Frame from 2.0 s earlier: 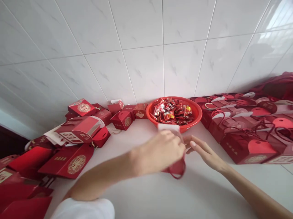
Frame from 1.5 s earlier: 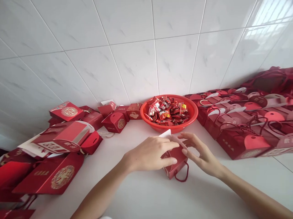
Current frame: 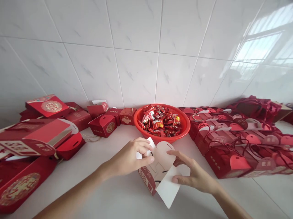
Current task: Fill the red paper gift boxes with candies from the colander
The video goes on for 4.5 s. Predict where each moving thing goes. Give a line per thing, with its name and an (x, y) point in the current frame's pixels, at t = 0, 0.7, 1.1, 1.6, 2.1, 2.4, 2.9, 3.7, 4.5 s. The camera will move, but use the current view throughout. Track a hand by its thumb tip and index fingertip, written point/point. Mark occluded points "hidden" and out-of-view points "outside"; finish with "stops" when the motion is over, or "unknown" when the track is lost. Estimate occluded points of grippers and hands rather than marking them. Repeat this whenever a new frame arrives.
red gift box with dark red cord handles: (157, 172) (154, 165) stops
red and gold snack packet: hidden hidden hidden hidden hidden (162, 109) (159, 108) (181, 110) (179, 112)
left hand: (153, 160)/(147, 167) (154, 125)/(157, 125) (160, 126)/(162, 127) (160, 124)/(162, 125) (159, 112)/(162, 111) (161, 105)/(159, 109) (156, 100)/(153, 106) (158, 117)/(160, 118) (160, 119)/(161, 118)
right hand: (173, 180)/(167, 154) (176, 131)/(172, 127) (170, 115)/(167, 110) (166, 117)/(166, 117) (169, 110)/(170, 110) (171, 108)/(171, 109) (168, 110)/(166, 116) (181, 112)/(186, 115) (180, 111)/(183, 111)

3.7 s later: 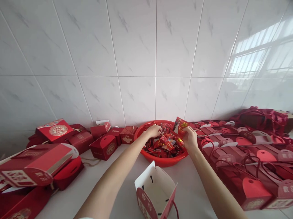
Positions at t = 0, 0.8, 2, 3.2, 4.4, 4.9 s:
red and gold snack packet: (181, 127) (180, 128) (182, 129) (166, 136) (160, 160) (162, 161)
bunch of small dark red candies: hidden hidden (168, 129) (153, 142) (141, 172) (144, 183)
left hand: (160, 134)/(161, 135) (161, 136)/(162, 135) (166, 134)/(168, 130) (159, 131)/(156, 131) (156, 171)/(157, 169) (151, 186)/(158, 179)
right hand: (182, 128)/(186, 131) (181, 127)/(183, 128) (182, 127)/(184, 127) (167, 132)/(166, 130) (159, 160)/(155, 152) (161, 161)/(157, 153)

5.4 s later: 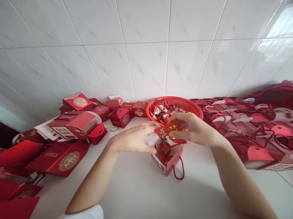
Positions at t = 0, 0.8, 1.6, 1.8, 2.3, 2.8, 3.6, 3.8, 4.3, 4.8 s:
red gift box with dark red cord handles: (167, 156) (160, 147) (158, 148) (158, 148) (158, 148) (158, 146) (157, 148) (158, 147) (159, 147) (161, 148)
red and gold snack packet: (169, 135) (159, 143) hidden hidden hidden hidden hidden hidden hidden hidden
right hand: (170, 134)/(169, 129) (173, 139)/(170, 139) (166, 138)/(163, 131) (168, 143)/(167, 143) (175, 150)/(177, 155) (174, 146)/(172, 144) (168, 130)/(165, 124) stops

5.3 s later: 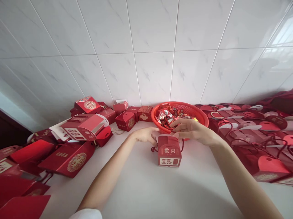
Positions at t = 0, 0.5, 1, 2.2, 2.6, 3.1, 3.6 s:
red gift box with dark red cord handles: (168, 151) (163, 147) (178, 149) (174, 151) (178, 152) (181, 160) (175, 159)
left hand: (159, 149)/(165, 138) (154, 124)/(157, 118) (167, 130)/(172, 117) (172, 128)/(174, 131) (174, 130)/(175, 133) (185, 152)/(182, 128) (175, 153)/(177, 144)
right hand: (174, 135)/(170, 128) (177, 130)/(172, 122) (178, 127)/(176, 115) (179, 131)/(176, 120) (178, 131)/(175, 120) (176, 134)/(173, 123) (174, 142)/(168, 132)

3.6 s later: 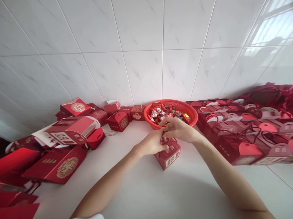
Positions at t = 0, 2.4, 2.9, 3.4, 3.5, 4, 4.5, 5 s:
red gift box with round gold emblem: (119, 121) (120, 121) (137, 126) (156, 143) (155, 148) (157, 146) (156, 149) (158, 149)
left hand: (168, 148)/(170, 139) (116, 117)/(119, 114) (125, 113)/(129, 111) (153, 125)/(158, 127) (155, 129)/(161, 131) (160, 141)/(160, 130) (143, 152)/(154, 131) (146, 152)/(156, 131)

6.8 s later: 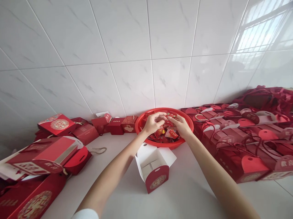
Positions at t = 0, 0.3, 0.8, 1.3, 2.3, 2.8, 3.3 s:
bunch of red wrapped candies: (171, 116) (173, 117) (178, 116) (174, 117) (174, 121) (175, 121) (176, 118)
white and orange snack packet: hidden hidden (171, 130) (171, 130) (163, 124) (164, 120) (162, 116)
left hand: (164, 121)/(167, 115) (165, 124)/(168, 121) (170, 121)/(167, 127) (173, 117)/(164, 124) (165, 118)/(162, 124) (165, 118)/(161, 126) (162, 120)/(159, 123)
right hand: (167, 117)/(168, 115) (171, 114)/(173, 114) (175, 112)/(178, 115) (170, 114)/(173, 116) (169, 117)/(171, 118) (168, 119)/(171, 118) (171, 116)/(173, 117)

